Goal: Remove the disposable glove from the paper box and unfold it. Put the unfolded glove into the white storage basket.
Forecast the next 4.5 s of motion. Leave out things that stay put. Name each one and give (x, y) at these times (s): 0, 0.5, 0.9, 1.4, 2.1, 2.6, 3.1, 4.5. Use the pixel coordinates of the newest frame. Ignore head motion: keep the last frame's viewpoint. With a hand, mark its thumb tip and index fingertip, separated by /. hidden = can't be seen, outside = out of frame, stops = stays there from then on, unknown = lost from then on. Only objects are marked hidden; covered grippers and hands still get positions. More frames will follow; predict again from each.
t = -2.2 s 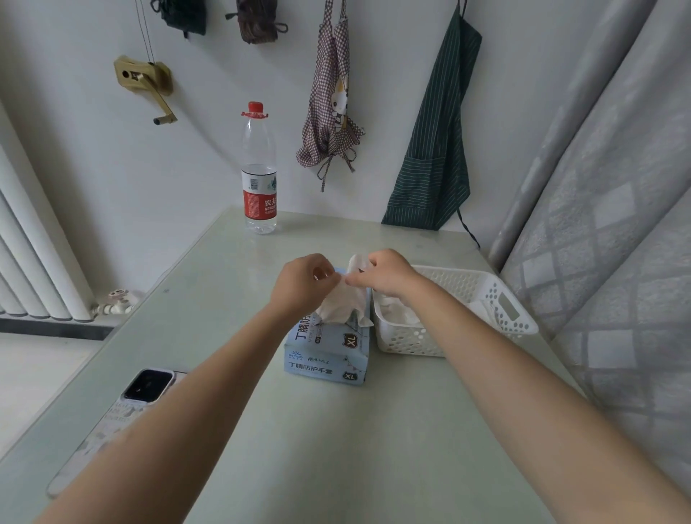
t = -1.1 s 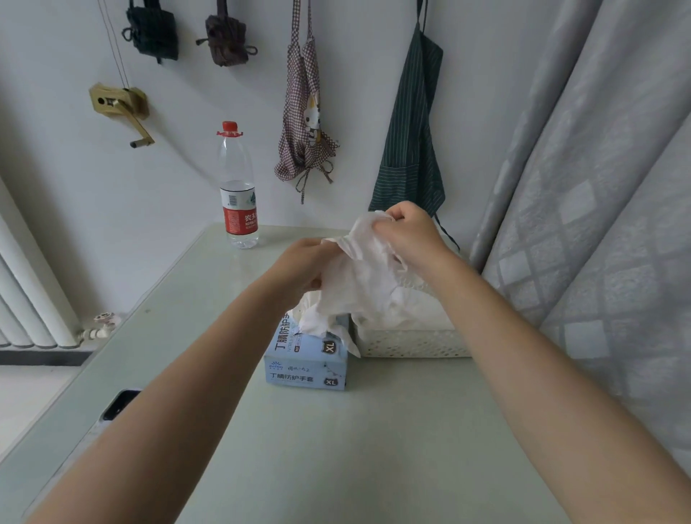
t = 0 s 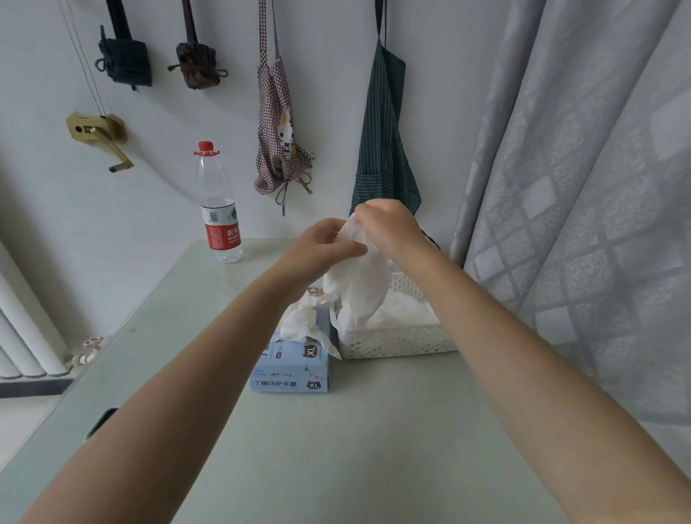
white disposable glove: (360, 276) (340, 264) (374, 292) (418, 295) (386, 303) stops
white disposable glove: hidden hidden hidden hidden hidden (295, 313) (286, 280) (324, 257)
left hand: (363, 249)/(360, 238) (328, 258)/(329, 264) (345, 261)/(346, 248) (387, 321)/(383, 296) (344, 274)/(347, 273) (284, 293)/(290, 288) (271, 253)/(276, 256) (295, 253)/(289, 252)
right hand: (362, 216)/(366, 227) (388, 207)/(390, 225) (412, 261)/(414, 273) (448, 281)/(445, 276) (375, 277)/(373, 286) (306, 295)/(313, 306) (300, 273)/(304, 260) (361, 252)/(362, 247)

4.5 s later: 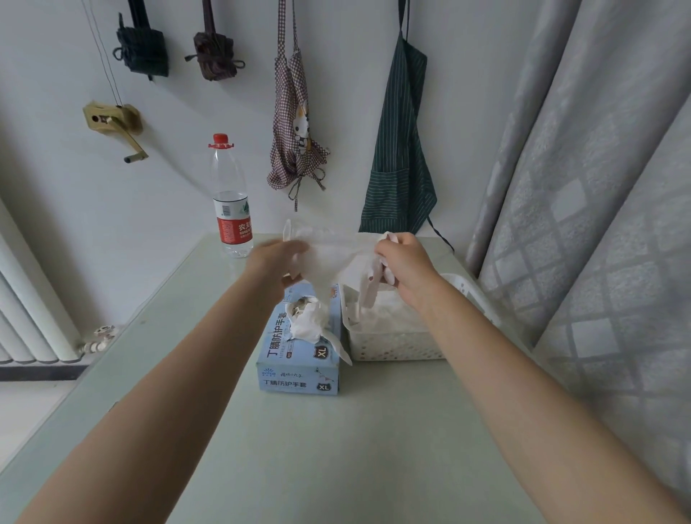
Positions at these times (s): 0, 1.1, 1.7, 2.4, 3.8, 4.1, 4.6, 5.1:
white disposable glove: (340, 257) (375, 298) (366, 301) (359, 261) (413, 307) stops
white disposable glove: hidden hidden hidden hidden (311, 325) (311, 316) (309, 313) (310, 291)
left hand: (309, 251)/(304, 250) (368, 250)/(369, 257) (378, 263)/(366, 262) (338, 230)/(344, 233) (307, 280)/(312, 286) (305, 296)/(313, 294) (310, 279)/(312, 282) (317, 247)/(314, 251)
right hand: (378, 252)/(378, 247) (384, 231)/(383, 225) (366, 237)/(379, 253) (414, 236)/(419, 255) (304, 311)/(314, 304) (311, 287)/(310, 292) (309, 301)/(317, 293) (326, 252)/(321, 256)

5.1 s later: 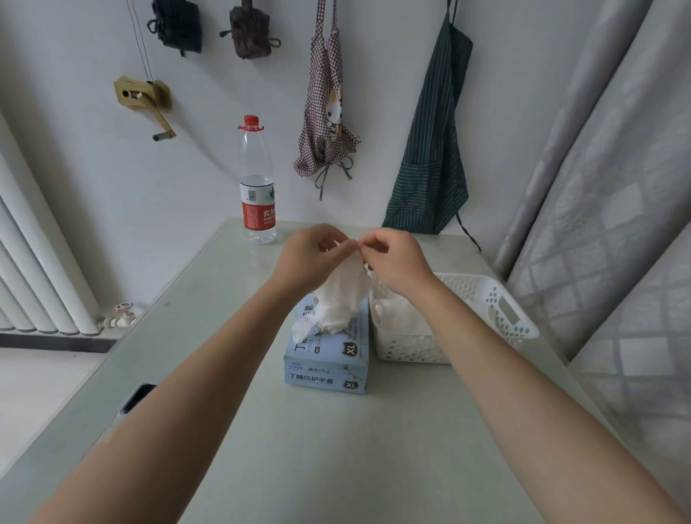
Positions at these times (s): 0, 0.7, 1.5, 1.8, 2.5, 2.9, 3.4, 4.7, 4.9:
white disposable glove: (342, 286) (361, 276) (405, 283) (412, 306) (429, 289) (423, 274) (468, 305) (452, 315) (452, 315)
white disposable glove: hidden hidden hidden hidden hidden hidden hidden (335, 301) (336, 281)
left hand: (353, 241)/(349, 245) (336, 256)/(335, 256) (402, 251)/(396, 238) (386, 234)/(389, 241) (386, 280)/(383, 290) (370, 236)/(375, 236) (437, 315)/(431, 290) (339, 280)/(338, 281) (330, 247)/(336, 249)
right hand: (361, 247)/(356, 250) (354, 249)/(365, 246) (398, 215)/(405, 227) (399, 227)/(416, 208) (445, 210)/(442, 223) (455, 262)/(448, 269) (498, 281)/(500, 281) (352, 261)/(353, 268) (357, 240)/(361, 255)

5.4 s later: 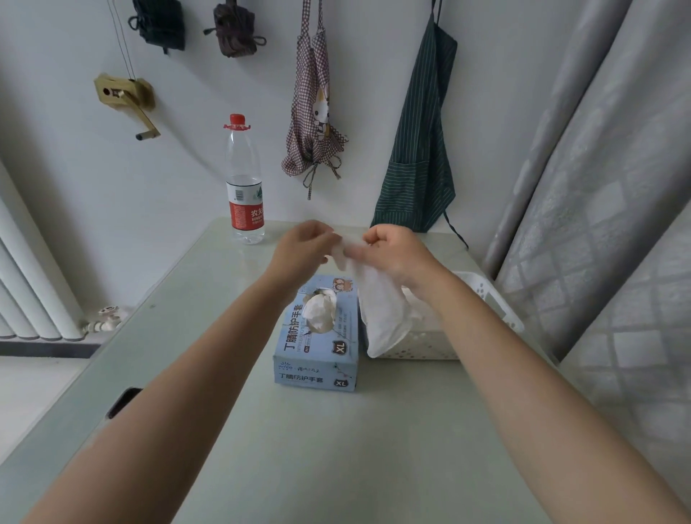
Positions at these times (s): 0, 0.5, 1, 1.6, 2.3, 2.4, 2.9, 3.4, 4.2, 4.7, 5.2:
white disposable glove: (380, 297) (385, 262) (448, 264) (455, 294) (441, 308) stops
white disposable glove: hidden hidden hidden hidden hidden hidden (321, 310) (325, 301) (339, 286) (333, 293) (331, 299)
blue paper glove box: (317, 344) (317, 344) (317, 344) (317, 344) (317, 344) (317, 344) (317, 344) (317, 344) (329, 335) (324, 347) (324, 347)
left hand: (338, 237)/(339, 243) (307, 254)/(313, 250) (381, 268)/(377, 274) (383, 260)/(384, 261) (382, 280)/(392, 272) (368, 276)/(376, 272) (320, 306)/(312, 292) (326, 280)/(323, 281) (329, 310)/(324, 294) (329, 285)/(325, 287) (341, 303)/(327, 286)
right hand: (343, 247)/(357, 247) (388, 226)/(398, 235) (411, 193)/(430, 216) (465, 275)/(479, 289) (470, 279)/(474, 270) (441, 271)/(440, 272) (322, 297)/(330, 284) (339, 285)/(335, 280) (333, 255)/(330, 254) (336, 258)/(334, 264) (336, 297)/(334, 297)

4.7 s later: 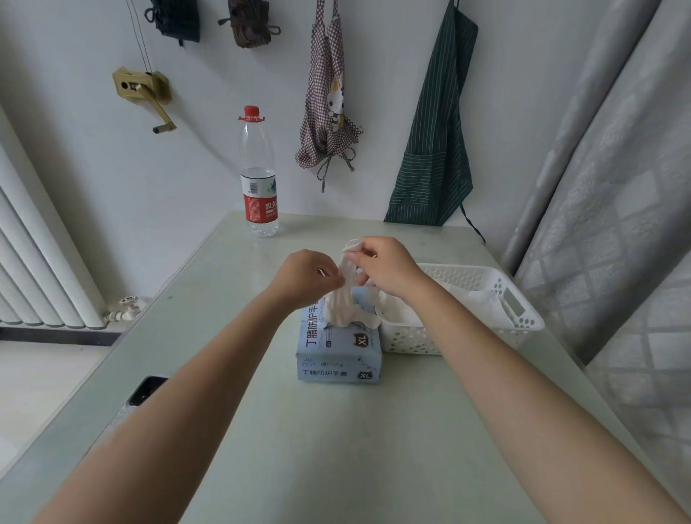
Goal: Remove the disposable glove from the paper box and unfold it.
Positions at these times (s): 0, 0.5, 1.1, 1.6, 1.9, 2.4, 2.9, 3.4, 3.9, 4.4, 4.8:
white disposable glove: (348, 286) (345, 292) (343, 282) (350, 282) (343, 283) (362, 281) (368, 255) (393, 246) (411, 271) (420, 270) (457, 284)
left hand: (343, 278)/(340, 280) (355, 297)/(341, 280) (345, 333)/(331, 280) (353, 291)/(337, 287) (348, 305)/(333, 290) (344, 297)/(349, 285) (344, 291)/(326, 292) (353, 312)/(338, 318) (400, 254)/(394, 263) (383, 224)/(402, 246) (438, 252)/(433, 240)
right hand: (351, 251)/(348, 257) (350, 291)/(348, 291) (353, 254)/(358, 258) (355, 258)/(352, 258) (345, 261)/(344, 263) (382, 258)/(375, 260) (393, 233)/(386, 235) (409, 207)/(410, 215) (419, 220)/(420, 217) (418, 255)/(411, 243) (429, 214)/(438, 238)

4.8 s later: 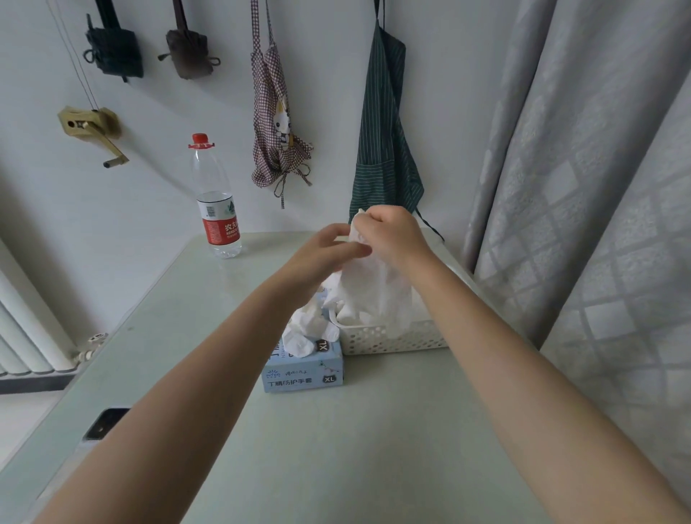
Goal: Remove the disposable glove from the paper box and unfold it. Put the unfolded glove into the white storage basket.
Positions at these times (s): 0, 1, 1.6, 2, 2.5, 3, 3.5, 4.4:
white disposable glove: (375, 281) (359, 268) (393, 289) (413, 296) (405, 299) stops
white disposable glove: (308, 327) (308, 327) (308, 327) (308, 327) (308, 327) (300, 322) (289, 316) (285, 309)
left hand: (369, 254)/(369, 244) (337, 272)/(345, 283) (368, 267)/(366, 261) (379, 300)/(381, 291) (380, 305)/(384, 306) (300, 293)/(305, 293) (287, 279)/(290, 282) (281, 280)/(302, 280)
right hand: (358, 220)/(370, 241) (387, 215)/(381, 229) (424, 261)/(432, 273) (447, 279)/(446, 270) (452, 282)/(444, 270) (303, 306)/(314, 303) (308, 286)/(313, 288) (301, 296)/(304, 293)

